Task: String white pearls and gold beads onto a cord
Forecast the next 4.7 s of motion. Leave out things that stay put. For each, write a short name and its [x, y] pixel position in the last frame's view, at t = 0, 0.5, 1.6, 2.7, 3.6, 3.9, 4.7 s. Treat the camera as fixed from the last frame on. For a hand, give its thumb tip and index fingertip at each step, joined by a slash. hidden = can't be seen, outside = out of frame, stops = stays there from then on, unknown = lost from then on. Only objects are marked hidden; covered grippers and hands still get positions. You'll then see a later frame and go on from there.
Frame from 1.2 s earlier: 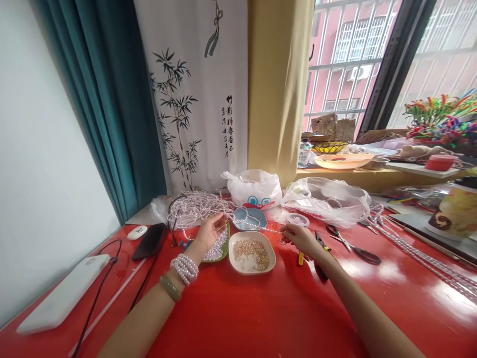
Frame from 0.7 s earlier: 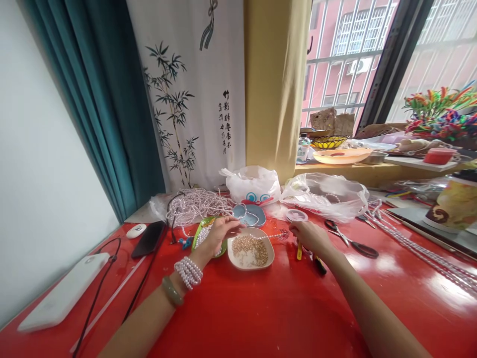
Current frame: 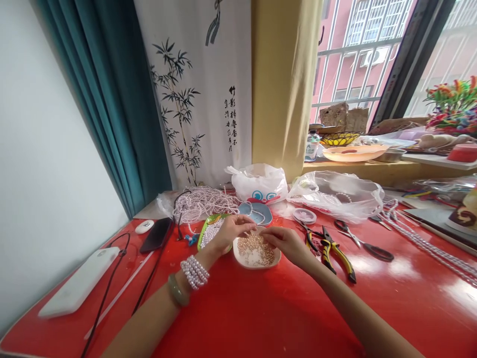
strand of white pearls and gold beads on a cord: [261, 230] [261, 240] [264, 244] [260, 234] [267, 242] [268, 237] [270, 235]
left hand: [255, 225]/[254, 226] [259, 237]/[259, 238] [243, 225]/[244, 222] [245, 224]/[247, 220] [251, 236]/[253, 232] [244, 250]/[246, 247] [240, 248]/[245, 246]
right hand: [264, 237]/[258, 238] [256, 242]/[250, 238] [261, 234]/[260, 238] [269, 237]/[266, 240] [265, 228]/[264, 237] [271, 222]/[269, 230] [276, 219]/[274, 225]

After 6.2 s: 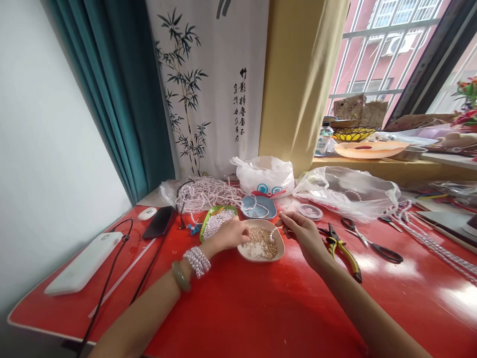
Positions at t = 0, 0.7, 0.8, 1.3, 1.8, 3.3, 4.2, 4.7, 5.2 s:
strand of white pearls and gold beads on a cord: [275, 231] [271, 238] [271, 238] [271, 237] [269, 237] [267, 239] stops
left hand: [249, 239]/[248, 240] [250, 219]/[251, 216] [251, 223]/[252, 220] [242, 221]/[243, 221] [236, 215]/[237, 213] [226, 224]/[229, 226] [223, 227]/[227, 229] [225, 226]/[227, 229] [240, 214]/[238, 212]
right hand: [282, 214]/[279, 221] [268, 225]/[269, 235] [268, 224]/[269, 234] [269, 223]/[270, 233] [270, 223]/[270, 232] [267, 225]/[267, 234] [267, 228]/[267, 236] stops

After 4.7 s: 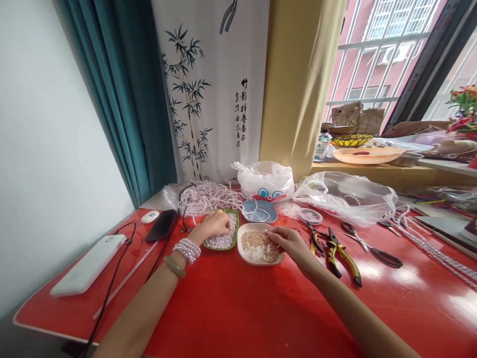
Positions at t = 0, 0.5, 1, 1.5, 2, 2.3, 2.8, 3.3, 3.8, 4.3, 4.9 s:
strand of white pearls and gold beads on a cord: [267, 245] [269, 244] [283, 232] [284, 232] [285, 232] [285, 232] [284, 233] [284, 232] [271, 214] [277, 203] [279, 215]
left hand: [227, 230]/[228, 233] [241, 218]/[240, 216] [252, 224]/[252, 222] [250, 222]/[249, 220] [250, 222]/[249, 220] [251, 222]/[248, 220] [252, 225]/[250, 222] [259, 229]/[257, 228] [266, 203]/[264, 204] [258, 183]/[253, 184] [244, 194]/[241, 195]
right hand: [266, 233]/[268, 240] [265, 232]/[266, 241] [263, 237]/[264, 247] [264, 237]/[265, 246] [263, 237]/[265, 246] [264, 237]/[265, 246] [262, 237]/[264, 247] [262, 238]/[260, 241] [268, 223]/[264, 226] [287, 206]/[284, 214] [319, 230]/[319, 240]

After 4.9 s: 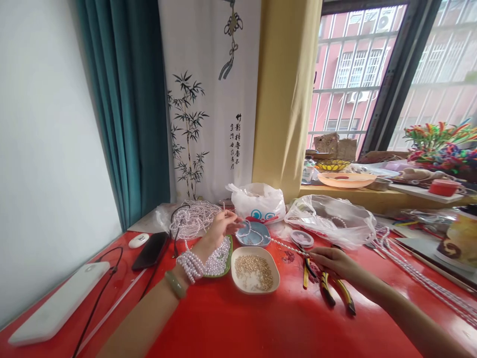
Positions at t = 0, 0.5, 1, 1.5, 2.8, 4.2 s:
strand of white pearls and gold beads on a cord: [271, 239] [295, 286] [291, 300] [285, 289] [281, 295] [300, 292]
left hand: [238, 217]/[234, 217] [255, 257]/[248, 258] [258, 258]/[252, 259] [259, 245]/[258, 246] [243, 258]/[243, 255] [250, 270]/[248, 267]
right hand: [308, 254]/[309, 265] [319, 276]/[324, 289] [292, 263]/[288, 266] [260, 251]/[257, 247] [259, 259]/[261, 269] [253, 277]/[256, 285]

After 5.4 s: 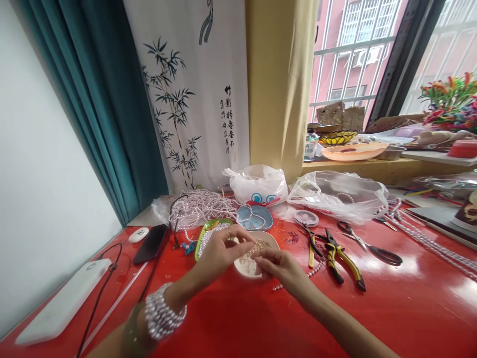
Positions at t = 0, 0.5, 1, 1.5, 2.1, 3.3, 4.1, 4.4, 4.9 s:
strand of white pearls and gold beads on a cord: [310, 272] [311, 272] [318, 276] [296, 284] [287, 285] [293, 283] [290, 284] [312, 278] [311, 280]
right hand: [254, 257]/[254, 265] [256, 257]/[252, 261] [256, 261]/[249, 262] [267, 258]/[266, 271] [265, 254]/[256, 248] [268, 246]/[272, 255] [264, 251]/[267, 260] [265, 256]/[265, 262] [262, 261]/[262, 269]

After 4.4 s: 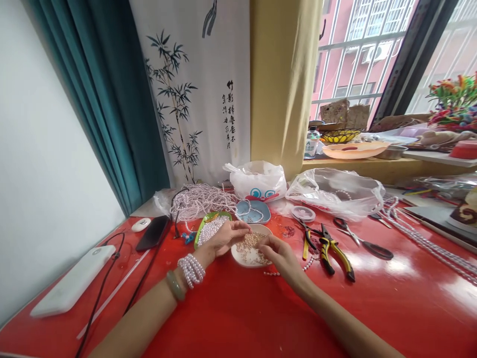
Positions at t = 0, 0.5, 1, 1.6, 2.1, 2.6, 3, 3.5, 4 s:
strand of white pearls and gold beads on a cord: [304, 267] [303, 269] [303, 268] [303, 269] [303, 268] [305, 269] [304, 268] [306, 269] [288, 262]
left hand: [250, 232]/[250, 229] [251, 234]/[251, 230] [250, 234]/[250, 230] [250, 234]/[249, 230] [250, 234]/[250, 230] [250, 235]/[249, 230] [253, 239]/[252, 233] [255, 234]/[254, 234] [260, 231]/[265, 229]
right hand: [261, 246]/[261, 252] [258, 251]/[258, 259] [258, 251]/[255, 256] [258, 252]/[256, 258] [259, 253]/[257, 258] [259, 252]/[256, 257] [257, 249]/[256, 255] [254, 250]/[252, 251] [271, 236]/[267, 243]

